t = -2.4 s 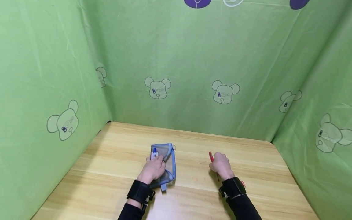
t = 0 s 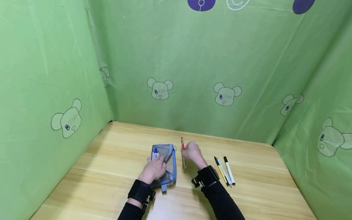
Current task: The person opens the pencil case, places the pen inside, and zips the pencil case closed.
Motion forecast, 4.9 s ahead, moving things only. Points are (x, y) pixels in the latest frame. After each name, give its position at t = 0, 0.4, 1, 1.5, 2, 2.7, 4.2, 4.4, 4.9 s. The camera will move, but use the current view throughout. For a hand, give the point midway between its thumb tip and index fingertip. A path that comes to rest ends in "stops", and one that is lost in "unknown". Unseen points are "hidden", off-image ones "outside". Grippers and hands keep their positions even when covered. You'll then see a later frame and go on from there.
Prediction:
red pen: (184, 153) (178, 155) (173, 159) (170, 161) (167, 163) (167, 163) hidden hidden hidden
right hand: (186, 155) (181, 152) (177, 159) (173, 163) (172, 165) (171, 167) (166, 166) stops

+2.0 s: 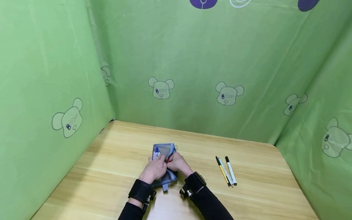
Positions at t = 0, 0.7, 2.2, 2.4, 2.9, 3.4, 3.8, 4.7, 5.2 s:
right hand: (173, 165) (172, 167) (167, 166) (169, 167) (169, 167) (169, 168) (169, 169) (175, 160) (190, 151)

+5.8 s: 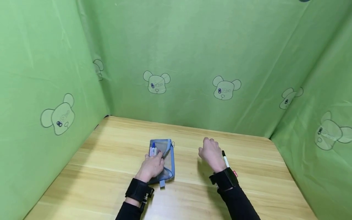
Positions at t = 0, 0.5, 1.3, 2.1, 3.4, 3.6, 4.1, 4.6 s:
yellow and black pen: (220, 165) (220, 165) (220, 165) (220, 166) (217, 167) (216, 167) (211, 157) (203, 151)
right hand: (204, 147) (211, 150) (222, 159) (221, 162) (216, 162) (216, 162) (212, 154) (204, 151)

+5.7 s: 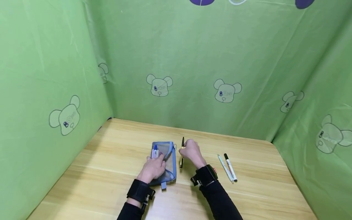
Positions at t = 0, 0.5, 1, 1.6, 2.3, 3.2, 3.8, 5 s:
yellow and black pen: (182, 153) (174, 155) (170, 159) (168, 161) (167, 161) hidden hidden hidden
right hand: (185, 151) (178, 148) (173, 154) (172, 157) (169, 163) (169, 166) (167, 164) (163, 166)

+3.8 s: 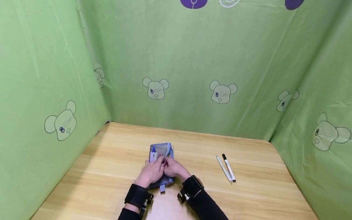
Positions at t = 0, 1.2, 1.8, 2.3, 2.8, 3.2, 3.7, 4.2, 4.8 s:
right hand: (165, 167) (161, 168) (160, 169) (161, 166) (162, 169) (170, 163) (186, 152) (203, 147) (223, 150)

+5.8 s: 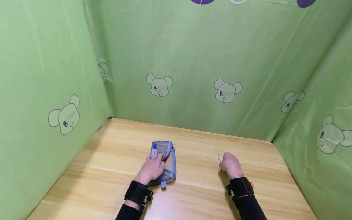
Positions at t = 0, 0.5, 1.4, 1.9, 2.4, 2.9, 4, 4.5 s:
pale blue pen: (225, 169) (225, 168) (222, 161) (218, 154) (211, 146) (202, 142) (180, 151) (173, 156)
right hand: (226, 165) (223, 165) (222, 158) (219, 152) (213, 146) (205, 141) (184, 145) (177, 150)

